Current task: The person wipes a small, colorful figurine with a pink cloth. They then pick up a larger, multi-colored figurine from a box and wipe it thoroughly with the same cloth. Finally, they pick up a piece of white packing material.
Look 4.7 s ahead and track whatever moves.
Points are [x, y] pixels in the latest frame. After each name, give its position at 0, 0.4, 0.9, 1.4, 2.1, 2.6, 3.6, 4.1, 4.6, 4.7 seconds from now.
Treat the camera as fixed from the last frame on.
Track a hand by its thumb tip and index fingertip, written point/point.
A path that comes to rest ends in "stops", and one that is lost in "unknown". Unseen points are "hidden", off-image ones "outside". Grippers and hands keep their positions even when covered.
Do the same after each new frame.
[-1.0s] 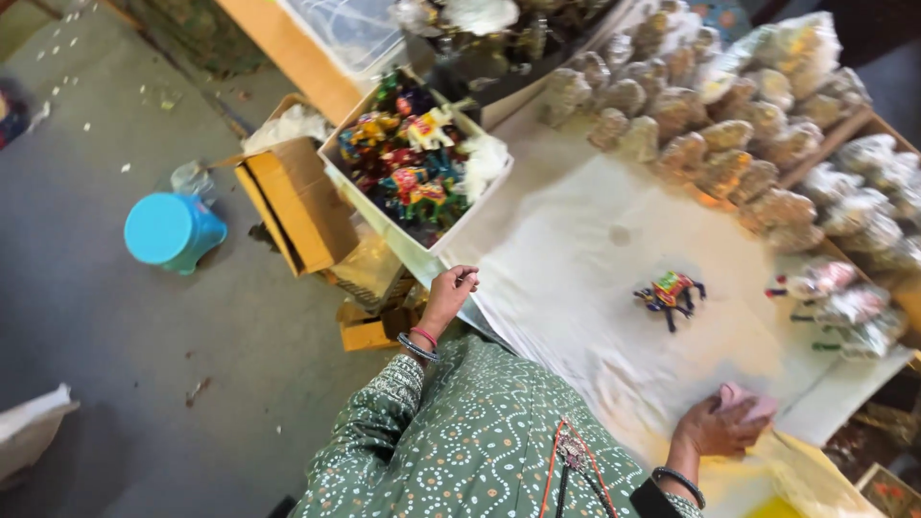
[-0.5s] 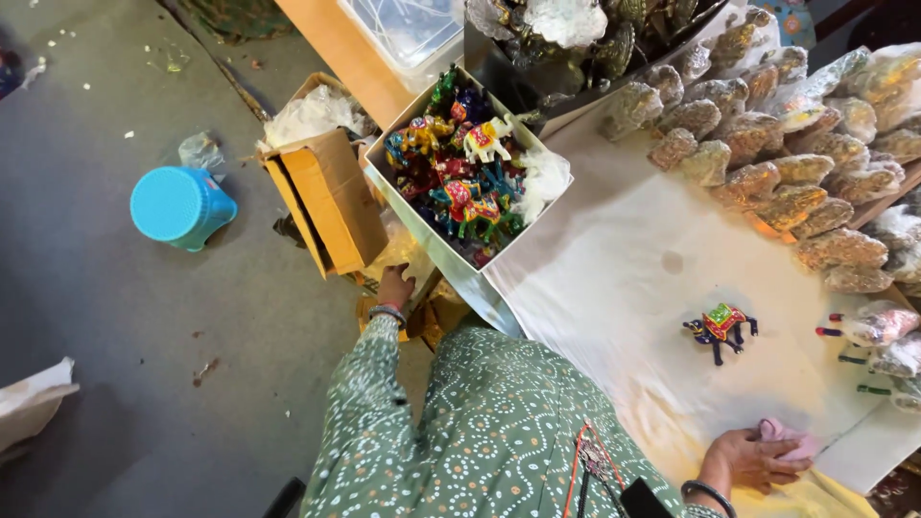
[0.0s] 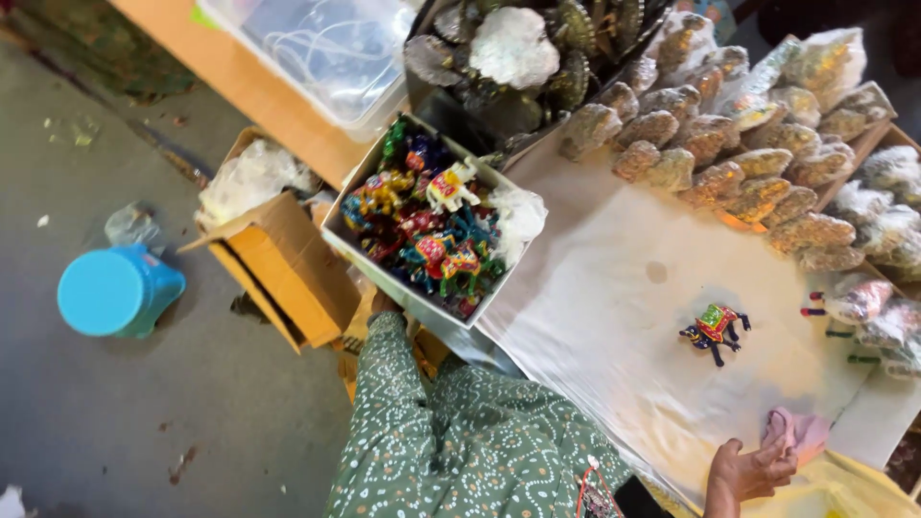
clear plastic wrapping sheet: hidden hidden [356, 334] [629, 347] [645, 363] [663, 354] [715, 350] [708, 356] [675, 351] [652, 336]
small white plastic wad: hidden hidden hidden hidden hidden hidden [553, 323] [487, 283] [503, 249] [525, 263]
left hand: [415, 275]/[406, 267] [390, 289]/[379, 282] [329, 371]/[332, 356] [595, 367]/[589, 331] [591, 329]/[589, 310] [610, 319]/[602, 302] [550, 298]/[554, 289] [499, 292]/[477, 261] [489, 253]/[486, 241] [502, 265]/[503, 248]
right hand: [738, 443]/[783, 438] [737, 421]/[773, 412] [657, 345]/[676, 324] [646, 364]/[643, 330] [717, 378]/[703, 389] [738, 381]/[725, 385] [712, 373]/[707, 367] [711, 383]/[707, 383] [686, 376]/[683, 376] [665, 370]/[669, 355]

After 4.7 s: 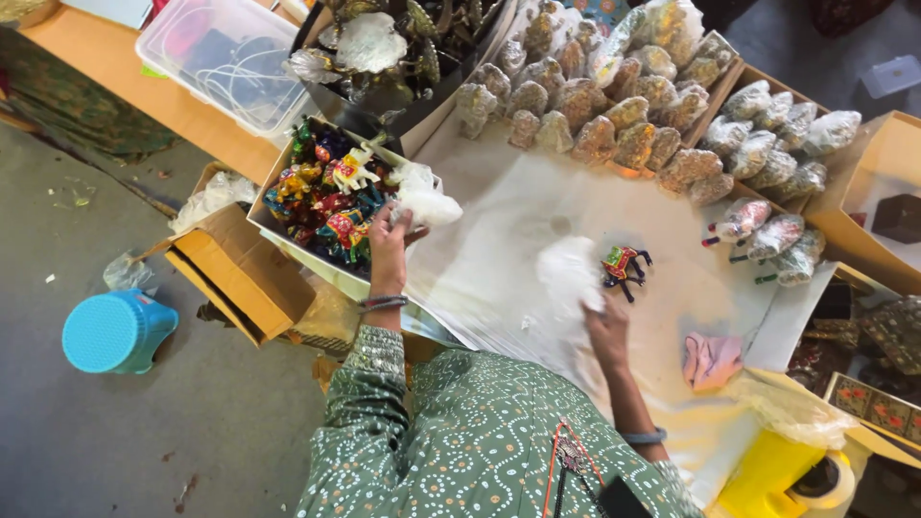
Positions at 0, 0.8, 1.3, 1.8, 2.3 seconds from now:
clear plastic wrapping sheet: [571, 276] [525, 280] [450, 260] [451, 268] [413, 265]
small white plastic wad: [429, 207] [452, 285] [468, 297] [399, 295] [354, 286]
left hand: [408, 210]/[409, 197] [432, 286]/[435, 266] [455, 309]/[452, 277] [385, 295]/[379, 270] [337, 287]/[332, 272]
right hand: [586, 304]/[589, 292] [506, 319]/[511, 263] [494, 300]/[455, 273] [465, 277]/[453, 244] [412, 301]/[394, 278]

